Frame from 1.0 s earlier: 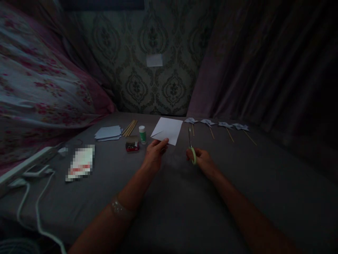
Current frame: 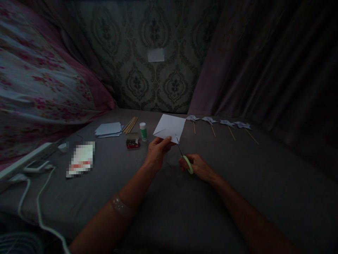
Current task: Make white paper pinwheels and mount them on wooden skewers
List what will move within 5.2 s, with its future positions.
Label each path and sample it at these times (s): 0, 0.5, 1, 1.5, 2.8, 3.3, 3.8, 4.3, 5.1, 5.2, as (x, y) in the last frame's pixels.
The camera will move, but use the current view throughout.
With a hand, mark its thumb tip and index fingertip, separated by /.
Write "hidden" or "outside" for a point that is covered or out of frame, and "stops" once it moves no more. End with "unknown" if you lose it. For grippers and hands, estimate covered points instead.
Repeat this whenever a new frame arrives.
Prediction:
white paper square: (170, 128) (170, 126) (170, 126) (170, 126) (169, 128) (179, 131) (178, 131) (179, 129) (167, 125) (167, 125)
left hand: (173, 137)/(168, 139) (173, 137)/(169, 140) (173, 137)/(169, 140) (173, 137)/(168, 140) (172, 136)/(168, 140) (179, 141)/(177, 144) (179, 142)/(177, 144) (179, 142)/(176, 143) (173, 137)/(168, 142) (173, 137)/(168, 141)
right hand: (177, 161)/(183, 170) (177, 160)/(184, 169) (177, 160)/(184, 169) (176, 160)/(185, 169) (176, 160)/(185, 168) (178, 157)/(186, 164) (178, 156)/(187, 165) (178, 156)/(188, 165) (178, 157)/(184, 163) (179, 154)/(184, 160)

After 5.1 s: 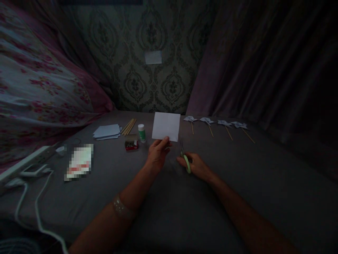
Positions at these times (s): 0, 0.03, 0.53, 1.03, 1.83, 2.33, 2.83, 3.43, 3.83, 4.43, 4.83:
white paper square: (166, 126) (166, 126) (176, 149) (176, 149) (176, 149) (177, 149) (174, 149) (181, 136) (190, 129) (171, 125) (172, 128)
green-handled scissors: (184, 154) (185, 150) (202, 148) (196, 147) (197, 146) (190, 137) (183, 136) (203, 134) (220, 136) (187, 158) (187, 159)
left hand: (172, 138)/(167, 142) (171, 138)/(167, 142) (176, 148)/(170, 152) (326, 247)/(302, 245) (265, 215)/(267, 202) (179, 159)/(180, 158) (178, 162)/(180, 160) (182, 151)/(181, 152) (191, 141)/(189, 147) (171, 136)/(170, 142) (173, 138)/(171, 143)
right hand: (177, 157)/(183, 163) (178, 154)/(183, 161) (206, 151)/(204, 151) (198, 154)/(196, 154) (205, 152)/(201, 154) (189, 141)/(192, 145) (179, 141)/(184, 143) (192, 136)/(193, 138) (205, 138)/(203, 140) (181, 163)/(187, 170) (180, 165)/(188, 173)

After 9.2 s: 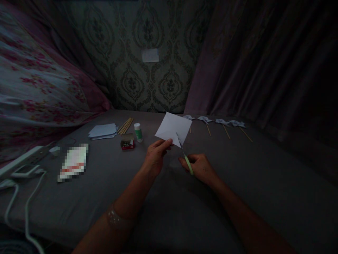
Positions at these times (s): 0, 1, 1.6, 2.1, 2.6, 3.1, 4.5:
white paper square: (174, 129) (164, 127) (181, 141) (187, 151) (181, 152) (187, 139) (165, 132)
green-handled scissors: (184, 153) (189, 153) (213, 137) (207, 140) (201, 144) (210, 140) (181, 163)
left hand: (174, 141)/(170, 145) (168, 138)/(165, 142) (176, 151)/(176, 151) (177, 157)/(180, 155) (172, 147)/(171, 146) (174, 141)/(172, 144) (168, 139)/(164, 142)
right hand: (179, 160)/(186, 170) (182, 156)/(185, 162) (202, 141)/(200, 146) (198, 146)/(199, 149) (192, 152)/(193, 153) (198, 145)/(199, 148) (173, 167)/(182, 176)

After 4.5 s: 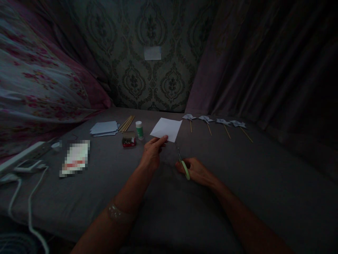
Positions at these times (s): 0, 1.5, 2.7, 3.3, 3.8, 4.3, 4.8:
white paper square: (166, 130) (171, 129) (173, 128) (178, 133) (177, 133) (178, 131) (179, 130)
green-handled scissors: (182, 161) (182, 157) (183, 156) (186, 153) stops
left hand: (170, 137)/(165, 140) (172, 139)/(169, 143) (175, 140)/(171, 143) (179, 143)/(176, 147) (179, 143)/(176, 147) stops
right hand: (174, 165)/(183, 174) (175, 162)/(183, 172) (176, 161)/(184, 170) (178, 159)/(185, 167) stops

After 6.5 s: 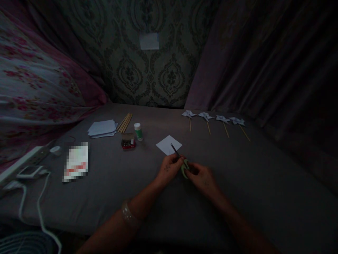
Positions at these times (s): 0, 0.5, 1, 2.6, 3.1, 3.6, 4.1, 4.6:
white paper square: (169, 145) (169, 145) (169, 145) (181, 156) stops
green-handled scissors: (181, 158) (222, 151) hidden hidden (227, 152) stops
green and white glue stick: (138, 132) (138, 132) (138, 131) (205, 141) (191, 147) (183, 148) stops
left hand: (187, 159)/(187, 161) (145, 133)/(138, 129) (143, 133)/(138, 129) (179, 164)/(179, 161) (177, 166)/(180, 167) unknown
right hand: (184, 170)/(182, 167) (223, 156)/(227, 158) unknown

